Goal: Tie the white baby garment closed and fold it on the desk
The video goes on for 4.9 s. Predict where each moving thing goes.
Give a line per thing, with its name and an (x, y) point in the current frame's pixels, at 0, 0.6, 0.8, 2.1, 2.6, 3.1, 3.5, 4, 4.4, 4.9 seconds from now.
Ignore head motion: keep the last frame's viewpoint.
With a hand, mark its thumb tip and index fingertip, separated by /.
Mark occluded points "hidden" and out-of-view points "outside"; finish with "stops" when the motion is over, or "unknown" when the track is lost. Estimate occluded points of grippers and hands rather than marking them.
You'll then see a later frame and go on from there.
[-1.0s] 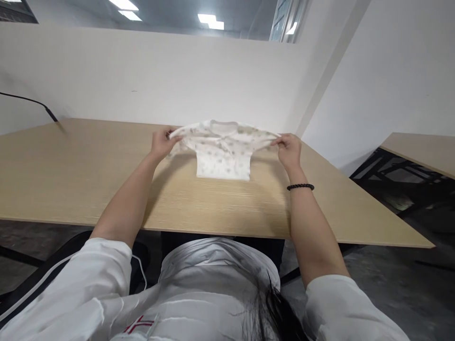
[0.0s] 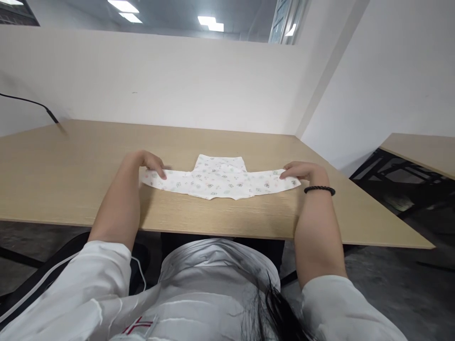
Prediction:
white patterned baby garment: (221, 179) (222, 180) (222, 180) (222, 183) (222, 182) (222, 181) (223, 205) (223, 215) (225, 201) (223, 196)
left hand: (166, 180)/(162, 179) (191, 137)/(202, 135) (203, 160)/(210, 149) (218, 180)/(215, 182) (220, 182)/(214, 177) (226, 202)/(221, 180) (199, 254)/(219, 220) (187, 232)/(206, 220) (193, 208)/(193, 207) (196, 198)/(199, 197)
right hand: (280, 178)/(284, 174) (260, 158)/(248, 147) (249, 164)/(245, 156) (226, 176)/(231, 180) (230, 184)/(231, 180) (223, 191)/(224, 177) (255, 260)/(235, 215) (268, 237)/(249, 215) (265, 206)/(267, 219) (255, 199)/(254, 191)

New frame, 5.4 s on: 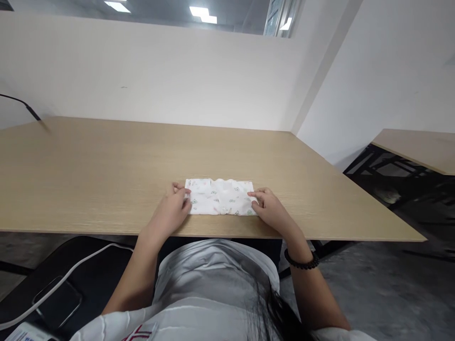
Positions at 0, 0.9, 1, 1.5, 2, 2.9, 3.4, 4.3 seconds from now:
white patterned baby garment: (220, 197) (220, 197) (220, 197) (221, 194) (219, 195) (221, 198) (217, 170) (223, 170)
left hand: (189, 200)/(191, 196) (220, 241)/(217, 210) (216, 241)/(206, 210) (217, 202)/(207, 188) (209, 204)/(201, 187) (198, 201)/(197, 187) (202, 175)/(200, 167) (201, 173)/(200, 165)
right hand: (255, 203)/(247, 195) (235, 224)/(234, 203) (243, 223)/(243, 205) (236, 202)/(243, 188) (234, 195)/(244, 183) (237, 203)/(252, 187) (228, 173)/(238, 163) (243, 172)/(240, 166)

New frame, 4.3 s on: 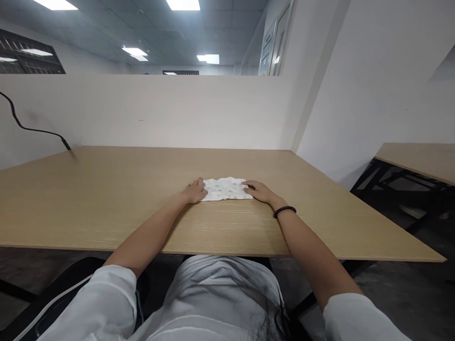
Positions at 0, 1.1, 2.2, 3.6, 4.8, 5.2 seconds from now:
white patterned baby garment: (226, 189) (227, 189) (227, 188) (214, 195) stops
left hand: (205, 192)/(204, 184) (207, 192)/(205, 179) (206, 190)/(207, 183) (201, 176)/(203, 174) (209, 180)/(210, 180) (209, 182)/(210, 181)
right hand: (245, 190)/(242, 184) (246, 189)/(243, 185) (247, 189)/(242, 185) (236, 194)/(232, 191) (232, 195)/(229, 195) (232, 194)/(229, 194)

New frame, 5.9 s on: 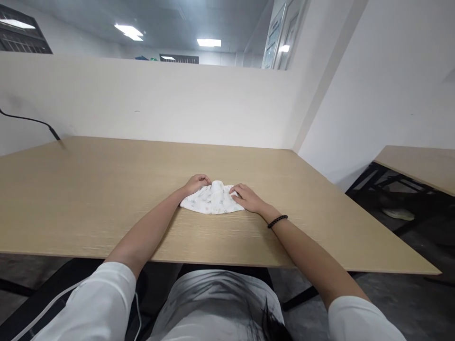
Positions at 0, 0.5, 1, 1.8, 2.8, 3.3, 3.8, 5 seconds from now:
white patterned baby garment: (214, 199) (213, 199) (218, 199) (219, 202) (218, 289) (204, 303) (202, 288) (227, 307)
left hand: (209, 185)/(210, 185) (209, 185)/(210, 185) (209, 185)/(211, 186) (211, 194)/(204, 191) (195, 287)/(204, 269) (187, 302)/(175, 307) (230, 303)/(244, 293) (234, 320)/(230, 306)
right hand: (233, 198)/(230, 196) (234, 199)/(231, 196) (237, 197)/(234, 196) (242, 199)/(236, 197) (255, 262)/(249, 249) (218, 306)/(209, 302) (233, 303)/(215, 294) (237, 299)/(232, 301)

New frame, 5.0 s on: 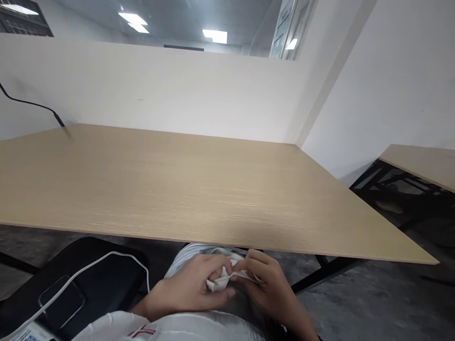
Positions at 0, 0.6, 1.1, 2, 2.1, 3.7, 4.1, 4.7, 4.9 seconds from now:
white patterned baby garment: (226, 281) (232, 277) (234, 281) (235, 284) (235, 284) (230, 283) (232, 282) (239, 293) (243, 292)
left hand: (233, 292)/(229, 281) (229, 281)/(227, 285) (228, 278)/(230, 279) (235, 301)/(242, 297) (236, 308)/(243, 300) (189, 302)/(210, 254) (204, 264)/(206, 266) (208, 291)/(228, 258) (205, 287)/(212, 273)
right hand: (236, 274)/(232, 276) (237, 287)/(241, 286) (238, 274)/(239, 277) (244, 310)/(247, 309) (245, 314)/(248, 313) (280, 289)/(256, 257) (257, 267)/(247, 259) (287, 294)/(280, 294) (291, 281)/(286, 287)

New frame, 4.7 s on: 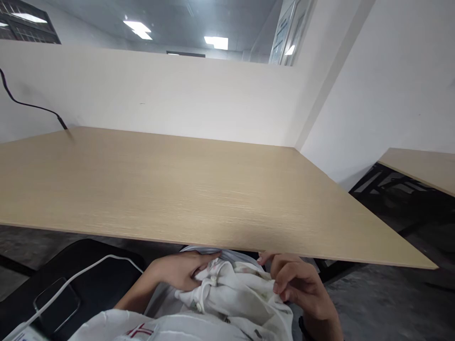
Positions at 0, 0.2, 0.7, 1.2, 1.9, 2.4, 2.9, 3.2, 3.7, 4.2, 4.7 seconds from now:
white patterned baby garment: (235, 296) (238, 294) (229, 269) (228, 204) (225, 200) stops
left hand: (204, 293)/(224, 261) (201, 289)/(208, 276) (162, 240)/(142, 255) unknown
right hand: (281, 297)/(275, 296) (286, 283)/(280, 289) (322, 258)/(311, 251) (263, 170)/(269, 177) (227, 188)/(237, 186) (231, 180)/(234, 181) (225, 182)/(225, 183) stops

